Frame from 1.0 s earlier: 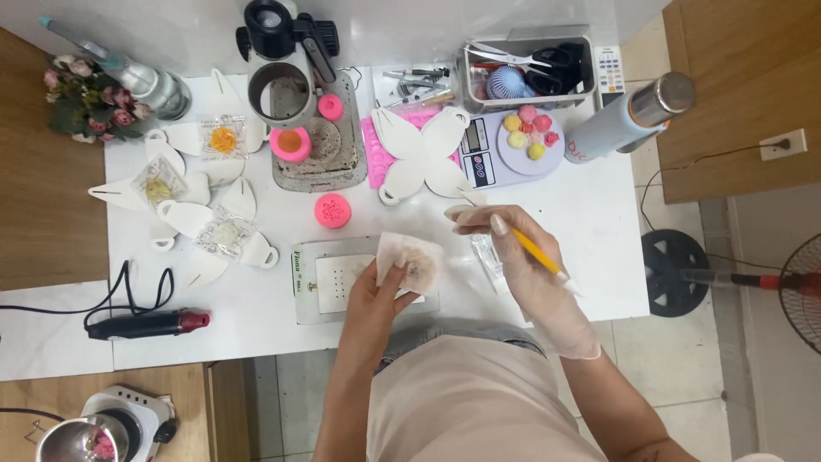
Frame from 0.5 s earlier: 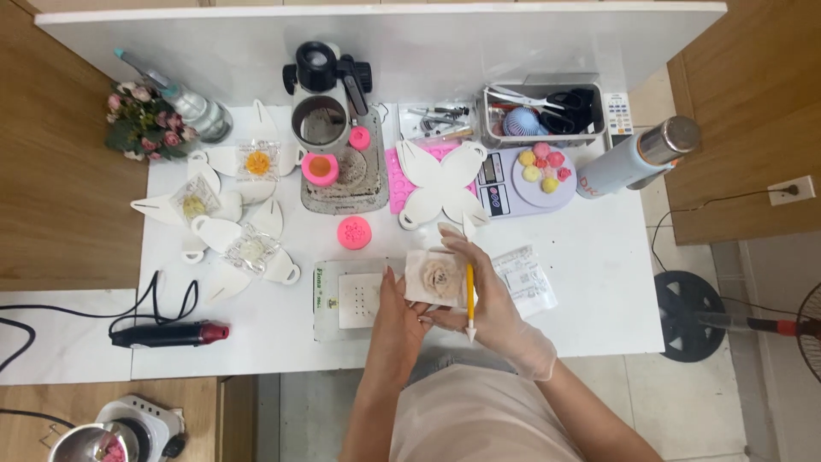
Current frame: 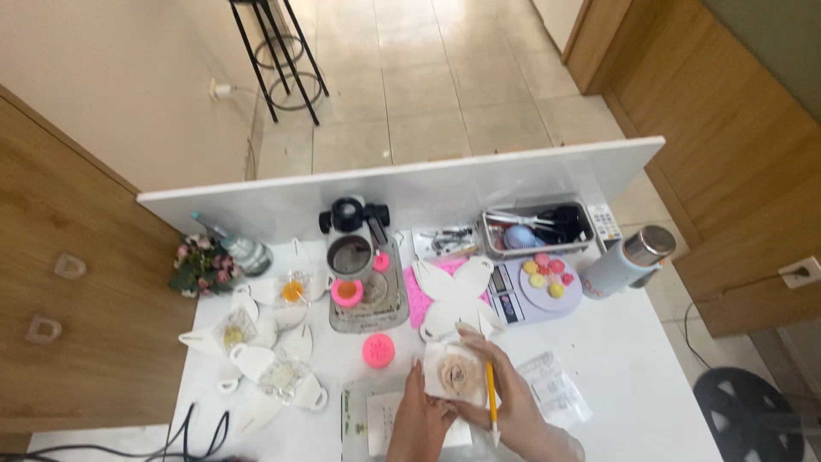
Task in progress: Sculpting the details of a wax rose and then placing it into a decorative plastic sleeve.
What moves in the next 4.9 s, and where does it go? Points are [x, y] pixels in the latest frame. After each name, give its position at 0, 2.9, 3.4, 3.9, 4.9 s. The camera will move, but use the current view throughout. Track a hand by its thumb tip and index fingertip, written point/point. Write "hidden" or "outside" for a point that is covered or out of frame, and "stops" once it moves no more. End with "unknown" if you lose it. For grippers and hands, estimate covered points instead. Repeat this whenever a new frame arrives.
cream wax rose on white tissue: [458, 373] [495, 364] [494, 359] [491, 358] [501, 364]
yellow sculpting tool with white tips: [491, 389] [524, 377] [522, 373] [521, 373] [530, 381]
right hand: [451, 409]/[468, 341] [479, 394]/[500, 338] [477, 391]/[498, 334] [483, 387]/[496, 325] [489, 397]/[503, 334]

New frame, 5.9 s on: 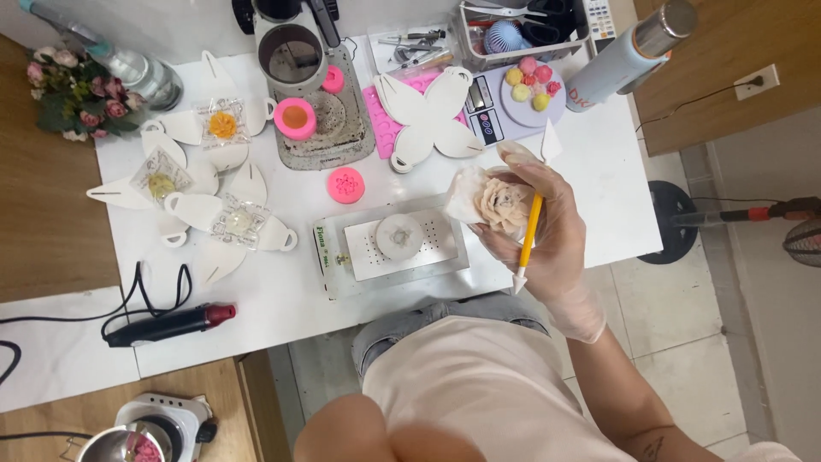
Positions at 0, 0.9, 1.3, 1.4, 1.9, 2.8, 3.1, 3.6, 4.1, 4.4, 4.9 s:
cream wax rose on white tissue: [499, 203] [400, 245] [418, 247] [416, 245] [410, 229] [428, 276] [407, 243] [400, 257] [406, 272] [412, 260] [419, 255]
yellow sculpting tool with white tips: [531, 228] [479, 272] [461, 271] [458, 268] [503, 279] [597, 281] [574, 281] [561, 274] [561, 273] [562, 293] [564, 351]
left hand: outside/[352, 394] [349, 244]/[390, 220] [373, 241]/[408, 230] [371, 243]/[403, 227] [379, 231]/[405, 217] [414, 303]/[409, 239] [386, 255]/[391, 223] [359, 234]/[385, 242] [415, 305]/[414, 245] [417, 296]/[402, 229] [425, 290]/[405, 214]
right hand: [471, 230]/[516, 167] [418, 316]/[442, 224] [416, 284]/[437, 225] [417, 280]/[435, 225] [456, 250]/[481, 209] [516, 274]/[523, 274] [501, 279]/[508, 271] [508, 261]/[503, 265] [496, 260]/[498, 260] [501, 275]/[505, 268] [490, 307]/[483, 303]

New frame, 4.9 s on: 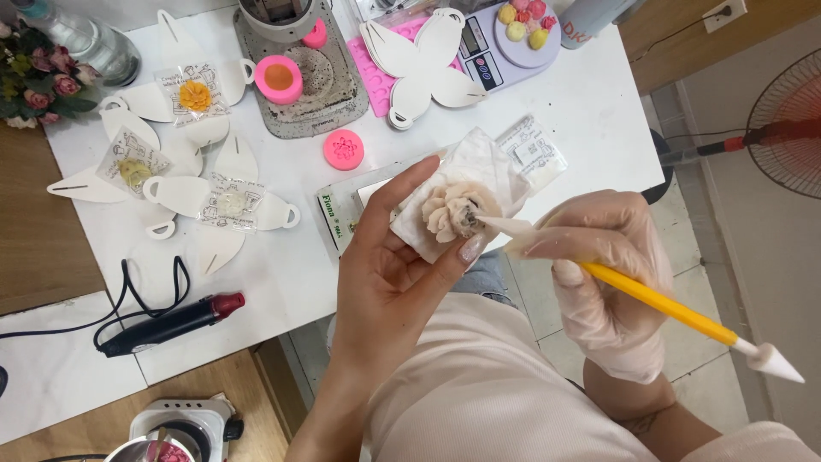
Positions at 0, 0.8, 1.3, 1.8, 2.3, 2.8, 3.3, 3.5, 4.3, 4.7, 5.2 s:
cream wax rose on white tissue: [458, 208] [458, 214] [458, 218] [458, 219] [456, 223] [455, 226] [450, 225] [453, 228] stops
yellow sculpting tool with white tips: [648, 295] [621, 319] [605, 324] [609, 310] [602, 313] [605, 290] [586, 307] [581, 304] [604, 264] [604, 248] [594, 232]
left hand: [471, 247]/[434, 162] [468, 251]/[458, 185] [472, 250]/[463, 188] [471, 253]/[464, 192] [483, 265]/[469, 191] [474, 253]/[467, 199] [474, 246]/[465, 194] [474, 251]/[467, 201] stops
right hand: [555, 257]/[535, 254] [513, 272]/[504, 256] [515, 265]/[510, 252] [512, 265]/[504, 249] [507, 264]/[504, 257] [504, 251]/[500, 240] [504, 268]/[498, 255] [496, 265]/[494, 256] [516, 243]/[511, 238] [510, 241]/[508, 234] [507, 234]/[505, 225]

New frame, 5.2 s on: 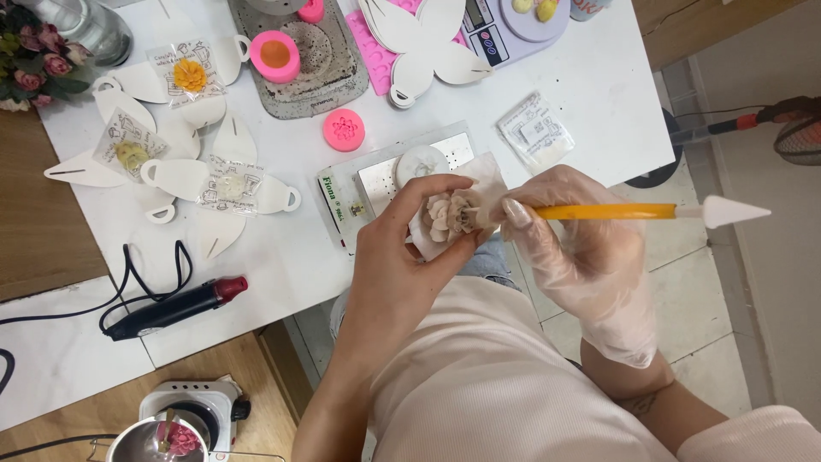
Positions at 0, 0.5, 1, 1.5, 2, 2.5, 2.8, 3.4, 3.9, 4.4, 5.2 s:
cream wax rose on white tissue: [454, 212] [448, 199] [460, 200] [458, 193] [419, 179] [435, 183] [429, 182] [431, 181] [436, 180] stops
yellow sculpting tool with white tips: [603, 212] [639, 223] [617, 234] [657, 223] [607, 188] [598, 204] [579, 263] [573, 256] [579, 220] [582, 227] [581, 206]
left hand: [477, 237]/[469, 187] [470, 232]/[454, 168] [470, 229]/[458, 169] [477, 224]/[432, 141] [378, 193]/[396, 159] [403, 200]/[410, 161] [380, 199]/[415, 153] [404, 200]/[409, 154] [420, 201]/[422, 153] [417, 205]/[419, 164] [419, 211]/[416, 169]
right hand: [511, 215]/[508, 205] [535, 205]/[531, 213] [512, 214]/[515, 212] [543, 205]/[536, 207] [553, 166]/[528, 164] [533, 182]/[528, 180] [512, 228]/[512, 226] [500, 227]/[500, 225] [510, 215]/[505, 213] [511, 218]/[505, 211] [517, 206]/[507, 204]

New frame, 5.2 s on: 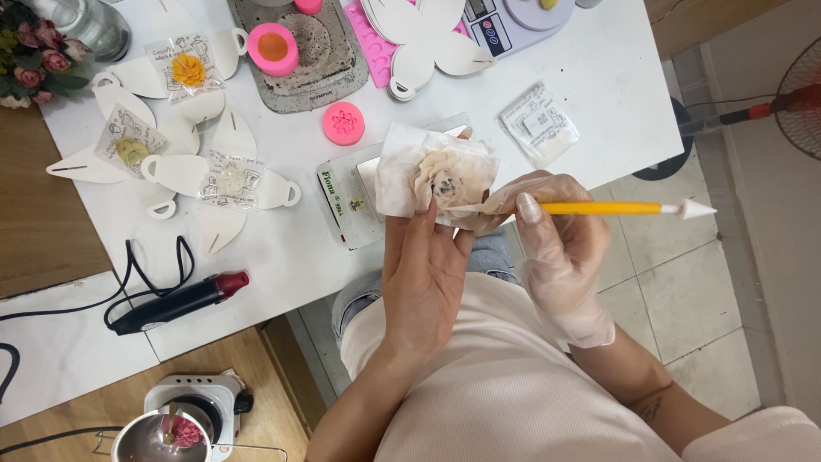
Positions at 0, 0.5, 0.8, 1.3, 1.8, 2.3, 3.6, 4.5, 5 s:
cream wax rose on white tissue: [443, 181] [443, 180] [443, 178] [442, 179] [448, 186] [454, 191] [462, 195] [466, 205] [468, 206]
yellow sculpting tool with white tips: [591, 208] [612, 203] [621, 208] [621, 232] [621, 211] [624, 199] [651, 194] [675, 218] [674, 271]
left hand: [422, 209]/[420, 165] [412, 201]/[423, 152] [416, 202]/[422, 154] [423, 203]/[420, 151] [428, 206]/[432, 157] [433, 211]/[438, 163] [441, 196]/[450, 167] [472, 236]/[450, 174] [479, 235]/[459, 177]
right hand: [524, 206]/[514, 203] [546, 194]/[534, 200] [556, 190]/[544, 188] [540, 210]/[532, 215] [544, 206]/[531, 214] [549, 203]/[537, 213] [569, 199]/[559, 206] [578, 206]/[568, 210] [571, 228]/[568, 228]

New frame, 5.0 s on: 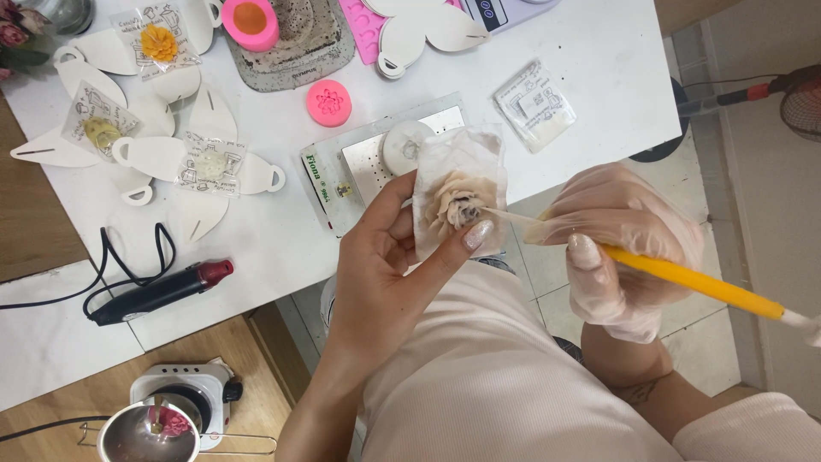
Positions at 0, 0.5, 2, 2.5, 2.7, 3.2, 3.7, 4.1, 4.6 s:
yellow sculpting tool with white tips: [680, 276] [668, 283] [667, 294] [670, 300] [666, 298] [659, 305] [664, 320] [639, 327] [623, 326]
right hand: [571, 228]/[567, 226] [559, 223]/[562, 222] [558, 230]/[561, 232] [569, 233]/[566, 235] [562, 230]/[564, 232] [559, 240]/[558, 238] [577, 249]/[568, 245] [538, 242]/[544, 243] [527, 239]/[536, 237]

